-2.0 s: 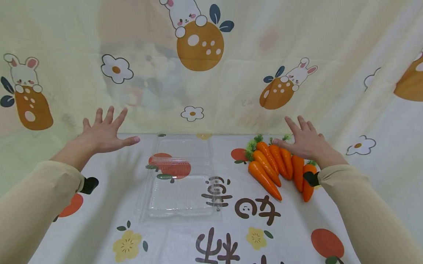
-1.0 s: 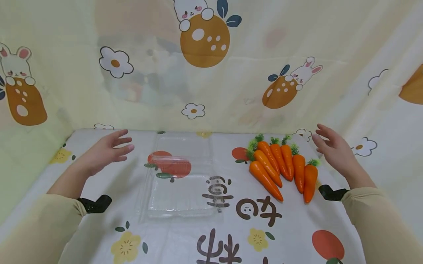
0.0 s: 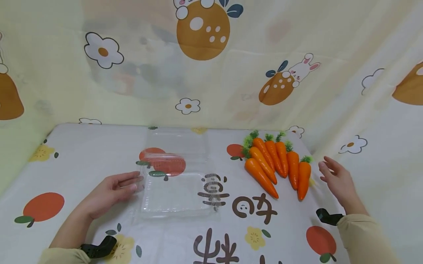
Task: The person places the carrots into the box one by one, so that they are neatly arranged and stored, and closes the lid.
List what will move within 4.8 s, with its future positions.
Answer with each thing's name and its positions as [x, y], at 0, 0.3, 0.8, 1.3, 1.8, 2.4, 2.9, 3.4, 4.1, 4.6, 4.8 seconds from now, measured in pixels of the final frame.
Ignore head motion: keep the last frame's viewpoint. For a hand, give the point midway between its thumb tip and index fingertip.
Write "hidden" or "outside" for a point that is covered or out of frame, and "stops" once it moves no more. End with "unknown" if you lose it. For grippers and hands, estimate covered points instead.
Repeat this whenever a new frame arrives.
orange toy carrot: [304, 179] [304, 179] [303, 179] [304, 179] [311, 179] [315, 171] [293, 158] [245, 159] [187, 179] [179, 200] [178, 203]
right hand: [324, 157] [319, 163] [309, 170] [310, 171] [318, 170] [320, 161] [295, 150] [248, 153] [192, 176] [182, 196] [180, 200]

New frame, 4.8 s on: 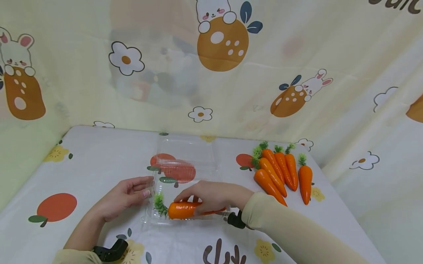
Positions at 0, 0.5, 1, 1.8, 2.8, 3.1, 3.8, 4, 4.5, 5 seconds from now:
right hand: [192, 207] [193, 207] [196, 208] [215, 186] [286, 162] [303, 163] [319, 167] [318, 170] [314, 175] [311, 178]

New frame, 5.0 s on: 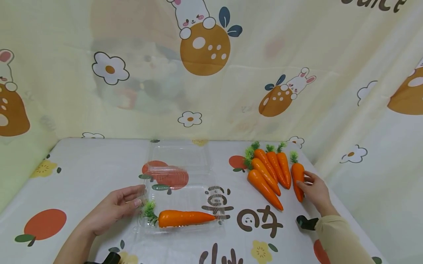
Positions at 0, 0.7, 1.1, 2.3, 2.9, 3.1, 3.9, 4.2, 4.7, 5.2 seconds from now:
orange toy carrot: [298, 180] [299, 180] [303, 180] [291, 159] [249, 156] [235, 159] [192, 182] [183, 190] [179, 199] [179, 202]
right hand: [304, 175] [305, 176] [311, 176] [297, 156] [258, 154] [244, 157] [206, 180] [198, 188] [191, 195] [190, 199]

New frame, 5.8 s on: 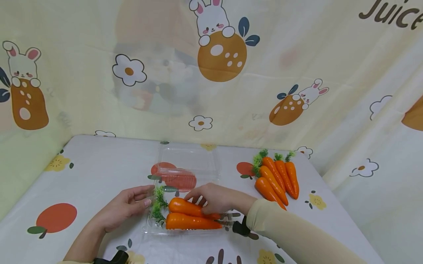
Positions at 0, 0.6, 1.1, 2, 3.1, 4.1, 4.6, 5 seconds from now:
orange toy carrot: [270, 192] [270, 192] [270, 192] [270, 192] [270, 192] [270, 192] [270, 192] [275, 199]
right hand: [200, 205] [202, 205] [212, 192] [262, 177] [286, 182] [280, 190] [279, 191] [276, 193]

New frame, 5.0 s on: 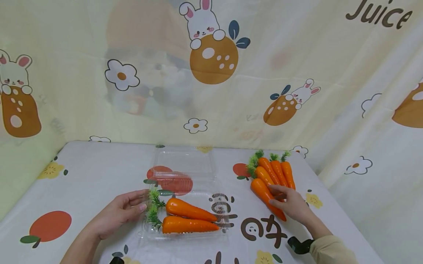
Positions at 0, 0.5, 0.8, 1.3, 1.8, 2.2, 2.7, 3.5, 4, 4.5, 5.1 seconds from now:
orange toy carrot: [267, 198] [266, 198] [266, 198] [265, 196] [266, 192] [264, 188] [255, 184] [235, 183] [222, 184] [208, 188] [196, 192]
right hand: [272, 193] [271, 194] [271, 194] [271, 193] [271, 189] [269, 186] [263, 182] [244, 180] [231, 181] [219, 186] [207, 189]

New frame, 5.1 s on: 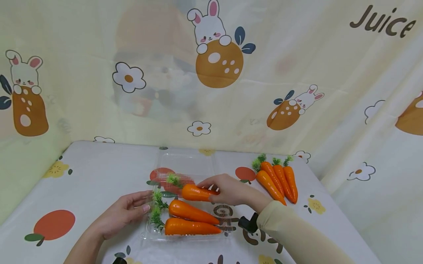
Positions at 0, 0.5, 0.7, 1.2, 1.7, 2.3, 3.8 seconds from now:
orange toy carrot: [200, 194] [194, 197] [194, 198] [192, 200] stops
right hand: [210, 192] [204, 194] [203, 197] [202, 198] [202, 200] [202, 201] [242, 177]

